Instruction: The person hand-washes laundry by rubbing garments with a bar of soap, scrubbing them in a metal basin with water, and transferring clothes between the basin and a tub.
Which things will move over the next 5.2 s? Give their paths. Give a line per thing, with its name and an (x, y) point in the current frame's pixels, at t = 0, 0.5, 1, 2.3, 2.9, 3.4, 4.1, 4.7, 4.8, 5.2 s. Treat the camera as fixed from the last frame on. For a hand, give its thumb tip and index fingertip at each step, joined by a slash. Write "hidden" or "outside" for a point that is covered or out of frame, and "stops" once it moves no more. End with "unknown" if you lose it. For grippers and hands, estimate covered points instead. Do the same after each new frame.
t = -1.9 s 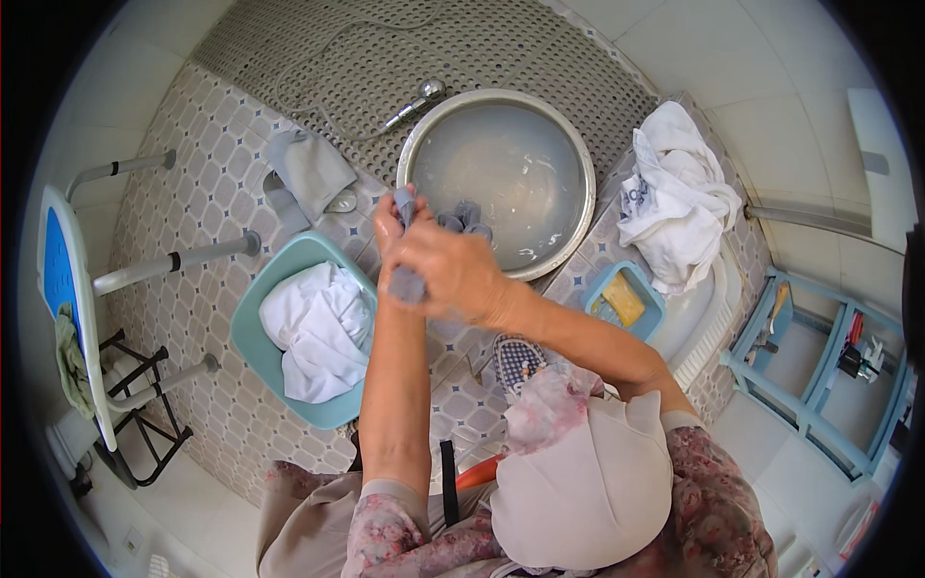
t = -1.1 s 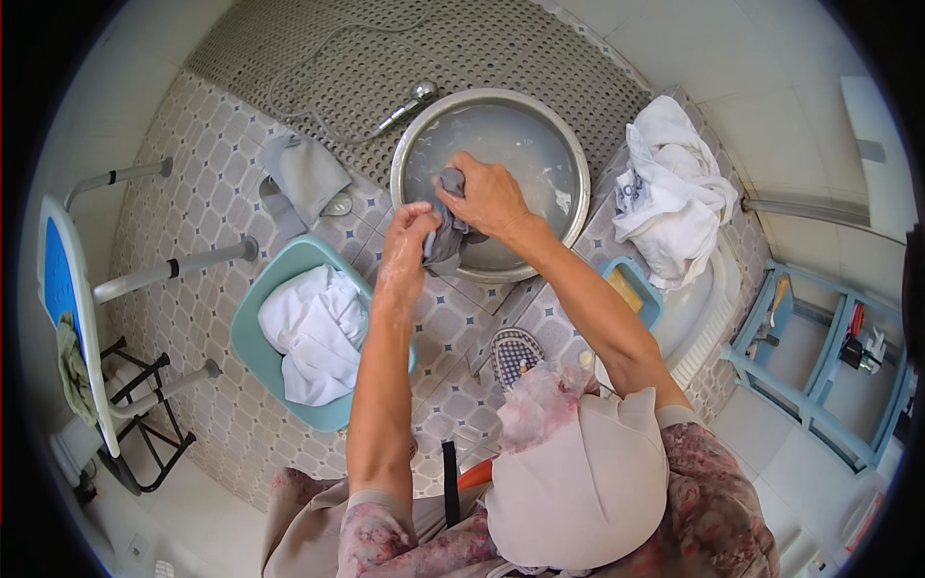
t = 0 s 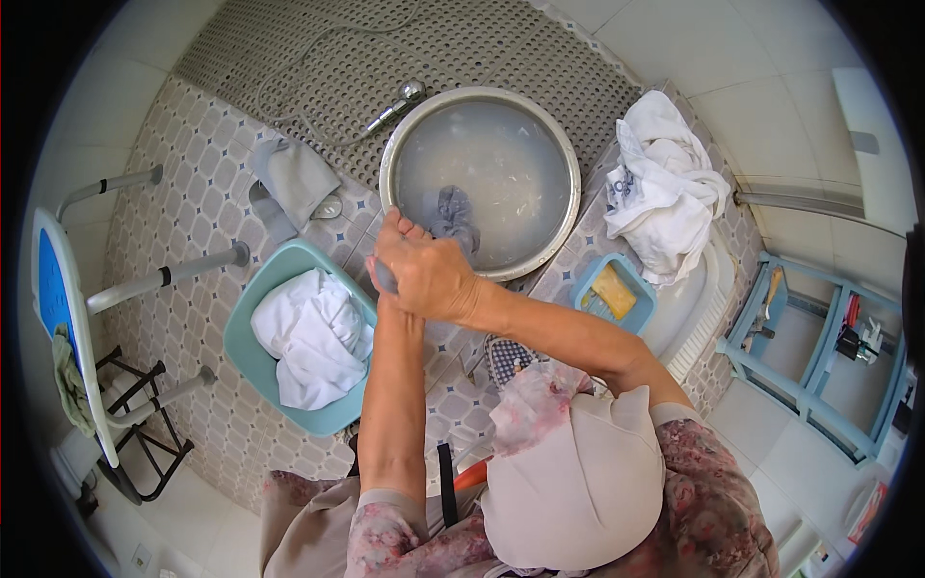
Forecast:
gray garment: (445, 224) (432, 218) (445, 226) (415, 217) (437, 243) (438, 229) (488, 183) (440, 206) (462, 213) (460, 222)
left hand: (390, 211)/(421, 204) (402, 201)/(414, 185) (386, 203)/(397, 208) (358, 217)/(381, 187) (410, 192)/(424, 188) (395, 191)/(412, 190) (430, 216)/(430, 198) (415, 207)/(434, 198) (437, 195)/(454, 190) (429, 190)/(445, 199)
right hand: (384, 243)/(399, 236) (450, 216)/(438, 199) (396, 269)/(396, 262) (462, 223)/(447, 196) (417, 203)/(421, 191) (446, 188)/(456, 187) (511, 168)/(493, 148) (417, 211)/(432, 182) (442, 183)/(465, 166) (453, 188)/(471, 164)

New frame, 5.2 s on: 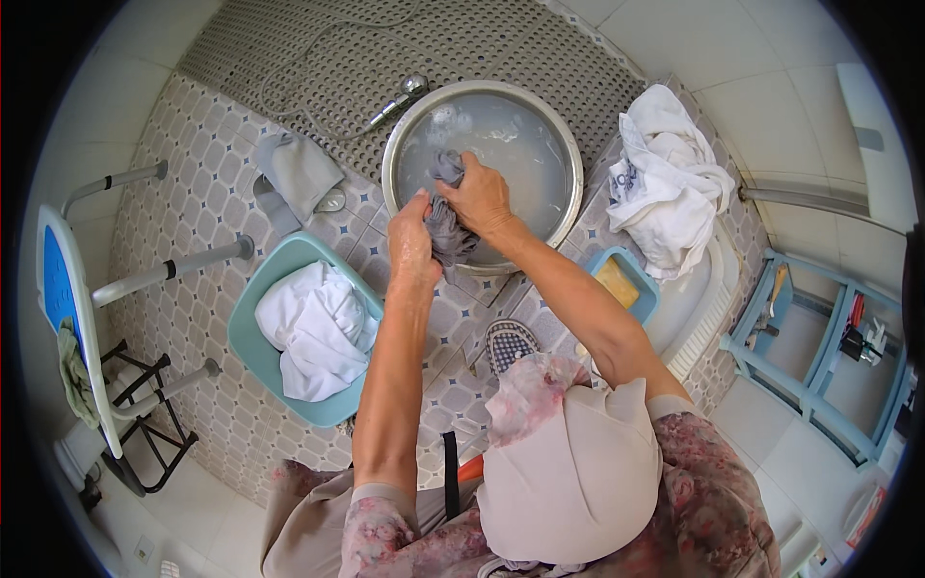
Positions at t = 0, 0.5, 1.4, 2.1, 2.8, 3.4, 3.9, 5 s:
gray garment: (447, 220) (462, 215) (465, 225) (454, 190) (456, 211) (456, 216) (447, 196) (432, 192)
left hand: (414, 189)/(431, 197) (428, 198)/(429, 183) (396, 211)/(421, 210) (443, 199)/(409, 175) (438, 184)/(453, 192) (424, 192)/(427, 187) (417, 179)/(433, 177) (416, 217)/(401, 170)
right hand: (439, 186)/(456, 160) (462, 194)/(462, 178) (388, 228)/(404, 235) (470, 205)/(486, 160) (383, 256)/(403, 240) (476, 169)/(485, 172) (437, 208)/(443, 187) (447, 198)/(451, 171)

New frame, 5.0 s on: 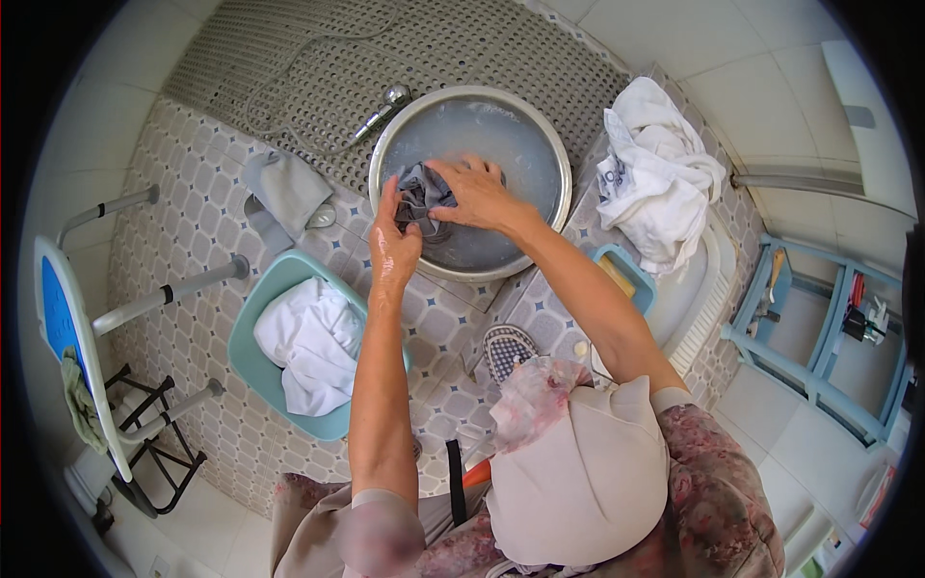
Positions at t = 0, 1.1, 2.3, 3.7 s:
gray garment: (423, 201) (433, 222) (425, 219) (423, 230)
left hand: (409, 227)/(392, 181) (417, 236)/(429, 216) (400, 227)/(388, 208) (394, 195)/(421, 192)
right hand: (439, 205)/(442, 178) (371, 272)/(393, 250) (456, 232)/(463, 204) (426, 225)/(415, 209)

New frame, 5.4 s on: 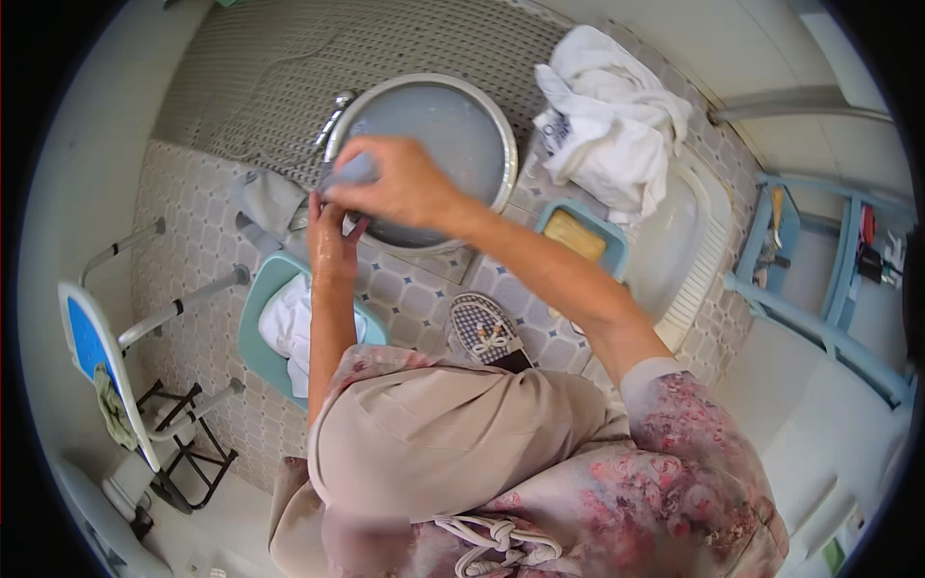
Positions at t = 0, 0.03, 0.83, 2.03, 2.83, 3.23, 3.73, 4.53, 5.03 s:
gray garment: (348, 185) (339, 200) (356, 203) (365, 246) (405, 182) (389, 192) (381, 228) (382, 218) (369, 206)
yellow bar of soap: (574, 236) (574, 236) (565, 237) hidden (444, 161) (360, 257) (338, 187) (421, 206) (407, 199)
left hand: (336, 198)/(342, 189) (342, 198)/(349, 187) (366, 185)/(362, 168) (382, 198)/(375, 175) (402, 197)/(407, 154) (337, 183)/(372, 179) (333, 196)/(360, 171) (363, 234)/(358, 180) (334, 200)/(358, 186)
right hand: (336, 198)/(347, 171) (330, 224)/(336, 195) (581, 259)/(580, 220) (361, 196)/(350, 177) (418, 132)/(410, 129) (364, 257)/(345, 233) (336, 192)/(331, 175) (400, 157)/(393, 162) (368, 178)/(365, 159)

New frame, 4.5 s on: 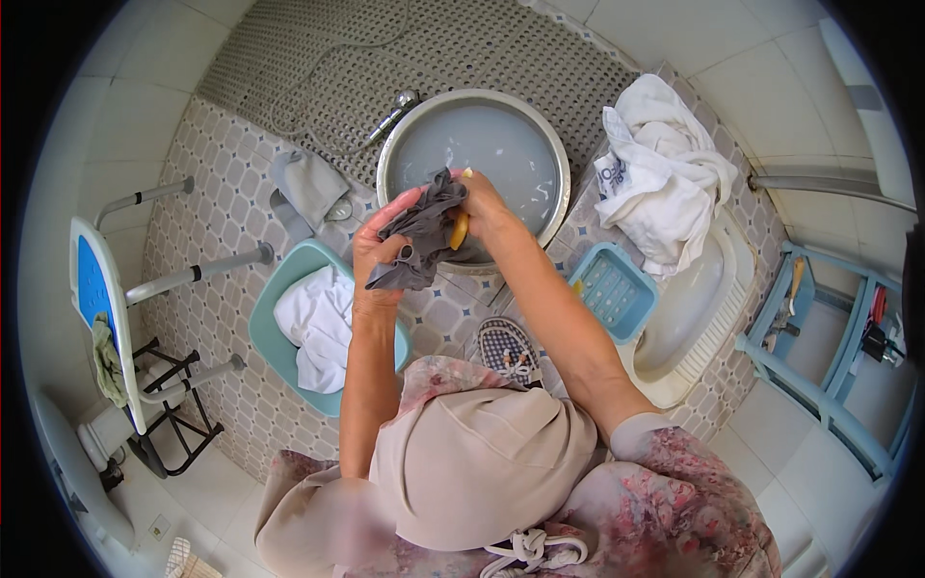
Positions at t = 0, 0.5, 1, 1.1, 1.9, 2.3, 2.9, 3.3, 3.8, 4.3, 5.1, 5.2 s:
gray garment: (422, 231) (414, 218) (401, 205) (397, 205) (420, 251) (421, 248) (464, 214) (458, 227) (461, 261) (465, 216) (483, 225) (455, 234)
yellow bar of soap: (460, 224) (453, 218) (426, 262) (414, 259) hidden hidden (587, 292) stops
left hand: (404, 246)/(407, 190) (379, 205)/(402, 194) (350, 242)/(372, 228) (351, 234)/(372, 218) (394, 235)/(407, 215) (404, 246)/(420, 220) (450, 235)/(465, 194) (429, 213)/(434, 202) (423, 204)/(441, 202) (420, 174)/(436, 180) (453, 185)/(469, 200) (406, 186)/(425, 199)
right hand: (447, 172)/(439, 175) (420, 190)/(419, 170) (348, 309)/(344, 300) (335, 304)/(336, 290) (421, 192)/(413, 175) (591, 257)/(570, 238) (488, 216)/(482, 183) (461, 224)/(451, 187) (424, 206)/(439, 211) (466, 173)/(464, 172) (451, 164)/(465, 176) (436, 196)/(449, 202)

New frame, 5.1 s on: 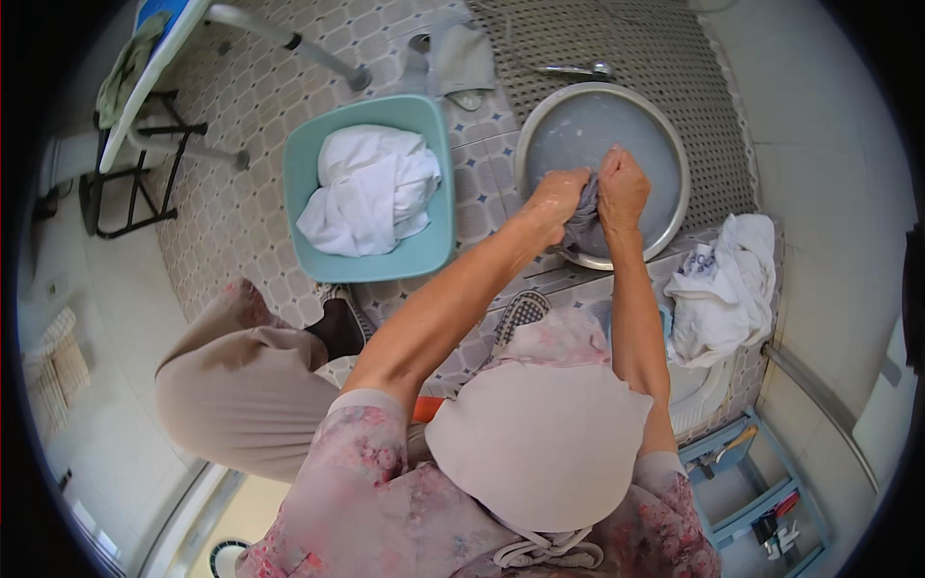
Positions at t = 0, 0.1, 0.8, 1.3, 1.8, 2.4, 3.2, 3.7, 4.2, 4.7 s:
gray garment: (584, 217) (562, 206) (587, 181) (551, 205) (550, 193) (631, 177) (559, 199) (571, 178) (564, 168) (547, 198)
left hand: (585, 166)/(588, 188) (558, 135)/(561, 158) (575, 155)/(569, 151) (548, 150)/(564, 158) (547, 129)/(547, 139) (559, 190)/(556, 173) (530, 152)/(543, 160) (564, 156)/(537, 133) (558, 149)/(545, 157) (551, 151)/(568, 163)
right hand: (605, 151)/(603, 169) (577, 165)/(575, 177) (636, 161)/(643, 152) (563, 143)/(564, 151) (563, 163)/(568, 165) (682, 164)/(687, 141) (549, 148)/(549, 153) (592, 184)/(629, 162) (585, 181)/(591, 165) (559, 145)/(566, 159)

